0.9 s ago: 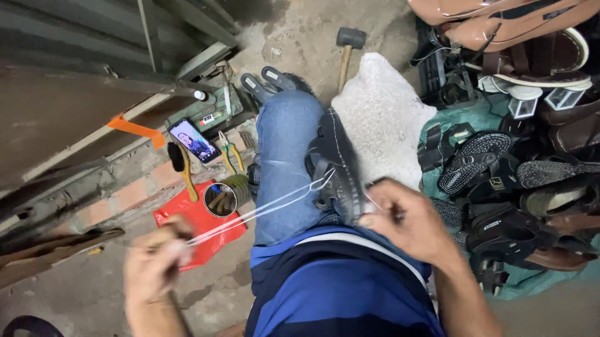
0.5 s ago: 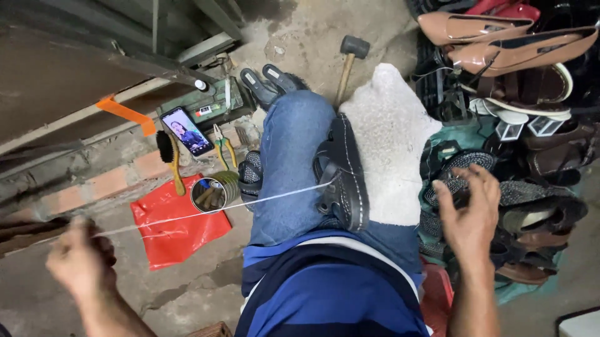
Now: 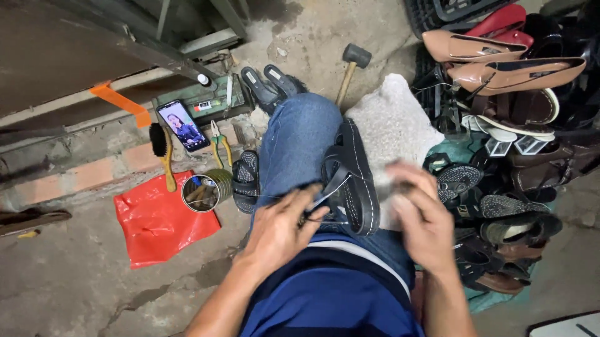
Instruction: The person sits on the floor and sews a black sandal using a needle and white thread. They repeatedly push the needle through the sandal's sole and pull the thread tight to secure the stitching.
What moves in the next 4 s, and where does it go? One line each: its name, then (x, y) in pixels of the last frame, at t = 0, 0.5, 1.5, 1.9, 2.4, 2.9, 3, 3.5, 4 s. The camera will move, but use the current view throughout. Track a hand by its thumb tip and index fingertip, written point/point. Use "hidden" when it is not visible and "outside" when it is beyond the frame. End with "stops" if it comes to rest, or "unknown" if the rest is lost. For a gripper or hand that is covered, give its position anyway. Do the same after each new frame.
black sandal with white stitching: (352, 178) (364, 173) (395, 170) (396, 168) (395, 169) (388, 167) (387, 168) (357, 175) (368, 176)
white thread: (281, 197) (279, 218) (316, 178) (320, 176) (316, 175) (373, 180) (373, 180) (385, 173) (388, 176)
sewing awl needle: (314, 205) (341, 232) hidden hidden hidden hidden hidden hidden hidden
left hand: (321, 212)/(323, 190) (350, 233)/(371, 206) (357, 207)/(378, 181) (360, 203)/(380, 180) (357, 201)/(377, 180) (359, 186)/(374, 176) (358, 182)/(371, 175) (335, 183)/(335, 180) (354, 187)/(341, 182)
right hand: (399, 201)/(396, 218) (376, 236)/(392, 221) (421, 195)/(416, 205) (420, 193)/(414, 199) (413, 199)/(409, 193) (390, 202)/(401, 183) (379, 200)/(402, 179) (395, 187)/(401, 174) (396, 186)/(387, 175)

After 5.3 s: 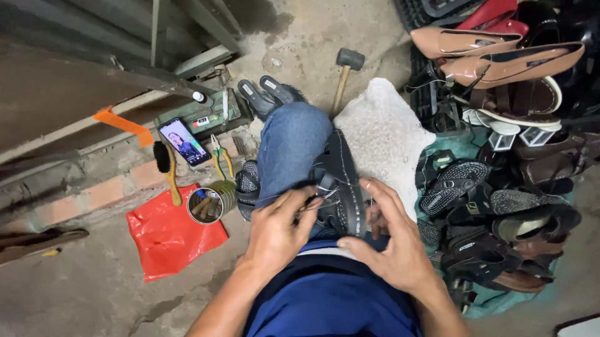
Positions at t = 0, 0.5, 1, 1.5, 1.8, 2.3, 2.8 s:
white thread: (327, 193) (334, 204) (348, 227) (353, 222) (349, 226) (355, 222) (355, 223)
sewing awl needle: (304, 208) (310, 214) (331, 218) hidden hidden hidden hidden
left hand: (316, 203)/(314, 192) (326, 209)/(331, 200) (341, 227)/(337, 225) (333, 208)/(339, 193) (329, 211)/(333, 197) (345, 201)/(339, 197) (332, 218)/(337, 201)
right hand: (344, 242)/(361, 183) (361, 234)/(366, 187) (356, 240)/(365, 191) (360, 236)/(365, 190) (359, 237)/(368, 191) (360, 235)/(364, 191) (355, 240)/(366, 190)

